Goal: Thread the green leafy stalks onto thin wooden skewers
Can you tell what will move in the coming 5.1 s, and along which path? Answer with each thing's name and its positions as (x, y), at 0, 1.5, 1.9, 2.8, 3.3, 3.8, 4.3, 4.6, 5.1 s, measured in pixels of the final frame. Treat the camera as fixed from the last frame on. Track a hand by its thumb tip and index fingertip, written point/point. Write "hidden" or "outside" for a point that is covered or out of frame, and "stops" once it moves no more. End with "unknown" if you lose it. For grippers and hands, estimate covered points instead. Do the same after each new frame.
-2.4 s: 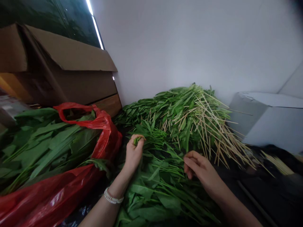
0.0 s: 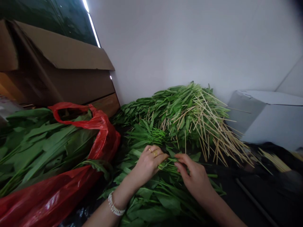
bunch of trimmed green leafy stems: (159, 166) (160, 167) (129, 140) (135, 144) (134, 144) (141, 154) (137, 146) (127, 141) (134, 145)
long green leafy stalk: hidden hidden hidden hidden (172, 154) (179, 144) (169, 156) (173, 159) (165, 158)
left hand: (166, 162)/(170, 157) (171, 169)/(172, 168) (138, 134)/(141, 138) (143, 139)/(144, 137) (142, 140)/(143, 137) (150, 148)/(151, 145) (152, 143)/(146, 151) (139, 136)/(132, 144) (147, 140)/(140, 151)
right hand: (177, 163)/(174, 160) (174, 167)/(173, 174) (182, 165)/(183, 175) (187, 169)/(184, 170) (191, 153)/(190, 151) (189, 154)/(187, 149) (180, 161)/(178, 153) (190, 156)/(191, 164) (172, 164)/(168, 151)

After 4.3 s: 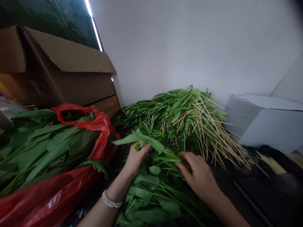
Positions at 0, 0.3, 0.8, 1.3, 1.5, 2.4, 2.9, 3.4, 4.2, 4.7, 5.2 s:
bunch of trimmed green leafy stems: (138, 148) (128, 143) (135, 146) (131, 143) (130, 143) (91, 148) (132, 141) (146, 151) (144, 153) (143, 153) (146, 154)
long green leafy stalk: (168, 158) (172, 161) (165, 159) (204, 139) (237, 135) (171, 129) (165, 134) (169, 141) (166, 148) stops
left hand: (152, 144)/(147, 152) (140, 137)/(133, 145) (148, 142)/(141, 152) (141, 139)/(134, 147) (143, 139)/(135, 147) (111, 142)/(117, 142) (143, 140)/(146, 137) (162, 153)/(162, 152) (162, 158)/(158, 165) (161, 155)/(153, 165) (163, 161)/(161, 163)
right hand: (179, 162)/(177, 155) (189, 158)/(190, 166) (171, 165)/(167, 152) (282, 133)/(281, 139) outside (196, 112)/(189, 110) (189, 120)/(182, 117) (180, 128)/(176, 126) (176, 132)/(170, 127) (175, 134)/(172, 132) (173, 136)/(169, 135)

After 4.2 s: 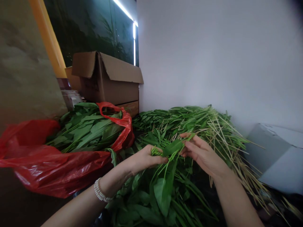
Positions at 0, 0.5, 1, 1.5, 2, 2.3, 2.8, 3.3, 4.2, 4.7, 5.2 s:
bunch of trimmed green leafy stems: (156, 152) (155, 151) (157, 153) (156, 153) (148, 139) (143, 138) (161, 153) (155, 145) (161, 153) (144, 138) (162, 149)
long green leafy stalk: (174, 153) (173, 154) (174, 155) (173, 155) (172, 152) (176, 150) (176, 155) (172, 154) (173, 155) (170, 153) (170, 158)
left hand: (170, 160)/(165, 166) (170, 157)/(161, 163) (169, 163)/(168, 165) (168, 161)/(168, 164) (153, 143)/(154, 145) (149, 132)/(149, 137) (169, 157)/(172, 156) (159, 148)/(161, 150) (167, 158)/(171, 160) (153, 140)/(154, 143) (174, 155)/(170, 160)
right hand: (186, 142)/(181, 137) (185, 143)/(182, 141) (182, 144)/(179, 143) (181, 149)/(180, 148) (182, 147)/(183, 148) (185, 144)/(186, 144) (176, 148)/(179, 149) (178, 151)/(181, 155) (181, 151)/(180, 151) (185, 148)/(186, 148) (179, 156)/(178, 153)

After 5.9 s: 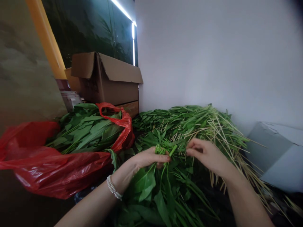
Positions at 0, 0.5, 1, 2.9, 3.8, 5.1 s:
bunch of trimmed green leafy stems: (160, 151) (163, 155) (160, 150) (149, 169) (161, 156) (165, 166)
long green leafy stalk: (171, 154) (174, 161) hidden hidden hidden hidden
branching green leafy stalk: hidden hidden hidden (183, 145) (180, 160) (177, 168)
left hand: (172, 161)/(168, 161) (175, 165)/(173, 166) (169, 156)/(169, 160) (155, 177)/(158, 176) (168, 156)/(169, 150) (169, 167)/(174, 162)
right hand: (185, 150)/(186, 150) (175, 153)/(176, 157) (174, 155)/(175, 158) (208, 156)/(206, 155) (190, 173)/(188, 165) (183, 175)/(180, 171)

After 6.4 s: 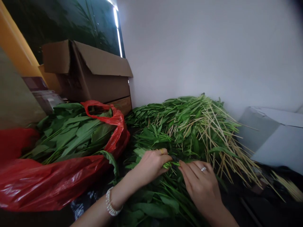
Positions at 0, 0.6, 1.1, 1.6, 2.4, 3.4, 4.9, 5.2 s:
bunch of trimmed green leafy stems: (166, 165) (143, 140) (167, 163) (164, 162) (142, 121) (156, 137) stops
branching green leafy stalk: (176, 164) (178, 157) (176, 164) (177, 162) (182, 159) (182, 164) (182, 160) hidden
left hand: (167, 167)/(172, 162) (150, 139)/(153, 140) (172, 165)/(176, 158) (166, 164)/(170, 160) (149, 112)/(149, 109) (172, 135)/(176, 137) (179, 162)/(182, 164) (146, 175)/(149, 175)
right hand: (182, 168)/(179, 163) (186, 166)/(184, 166) (180, 169)/(177, 165) (185, 167)/(181, 166) (185, 160)/(181, 170) (181, 166)/(178, 166) (188, 162)/(185, 164) (181, 177)/(179, 179)

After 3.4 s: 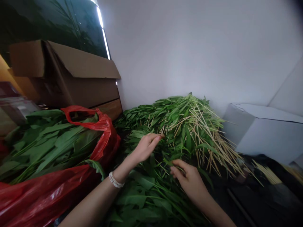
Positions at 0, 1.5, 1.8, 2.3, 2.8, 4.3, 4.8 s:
slender green leafy stalk: hidden hidden hidden (162, 165) (172, 155) (174, 157) (175, 158)
left hand: (161, 136)/(165, 137) (169, 163)/(172, 165) (133, 182)/(137, 181) (146, 184)/(149, 178) (154, 164)/(152, 155) (160, 161)/(160, 159) (155, 160)/(157, 160)
right hand: (171, 166)/(168, 167) (178, 162)/(175, 164) (173, 177)/(171, 180) (174, 168)/(172, 170) (199, 149)/(194, 155) (187, 155)/(185, 153) (181, 159)/(179, 155)

